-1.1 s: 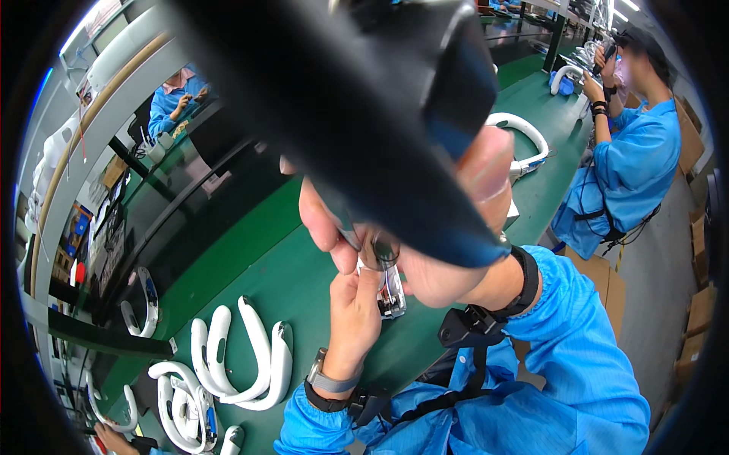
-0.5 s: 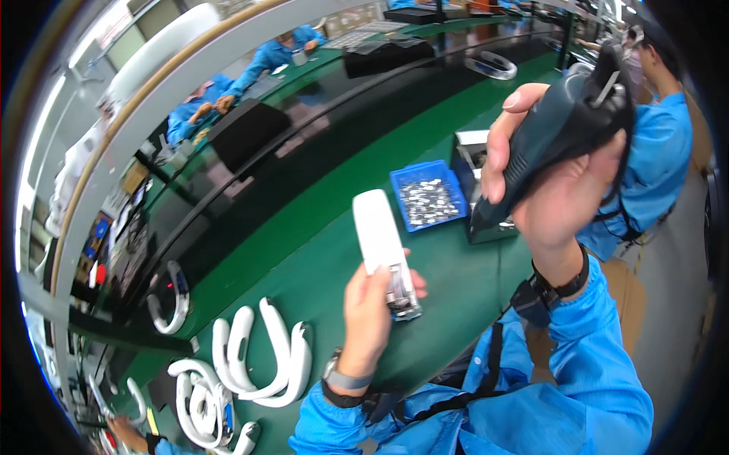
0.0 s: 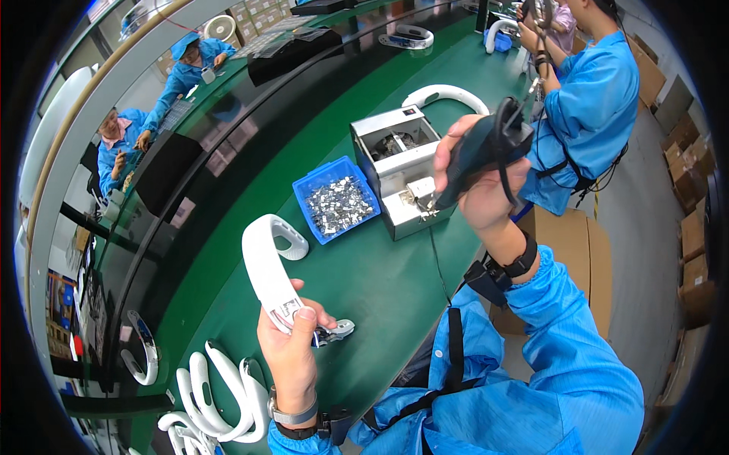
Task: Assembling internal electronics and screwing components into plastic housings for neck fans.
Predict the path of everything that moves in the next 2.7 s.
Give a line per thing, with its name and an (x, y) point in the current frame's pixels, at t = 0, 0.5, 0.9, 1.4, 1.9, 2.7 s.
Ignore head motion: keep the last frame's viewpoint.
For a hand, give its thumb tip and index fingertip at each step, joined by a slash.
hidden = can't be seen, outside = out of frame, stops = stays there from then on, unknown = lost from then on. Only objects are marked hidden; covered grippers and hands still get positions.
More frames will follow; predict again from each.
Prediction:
black electric screwdriver: (481, 151) (456, 149) (461, 149) (457, 144) (444, 145) (208, 228)
white neck fan housing with exposed electronics: (273, 284) (273, 280) (272, 281) (273, 279) (280, 278) (282, 267)
left hand: (307, 301)/(298, 281) (308, 301)/(299, 280) (307, 301)/(301, 280) (307, 301)/(300, 280) (316, 300)/(309, 276) (325, 297)/(319, 280)
right hand: (539, 167)/(451, 129) (507, 152)/(429, 130) (516, 156)/(434, 127) (509, 141)/(429, 123) (509, 112)/(410, 112) (404, 112)/(147, 192)

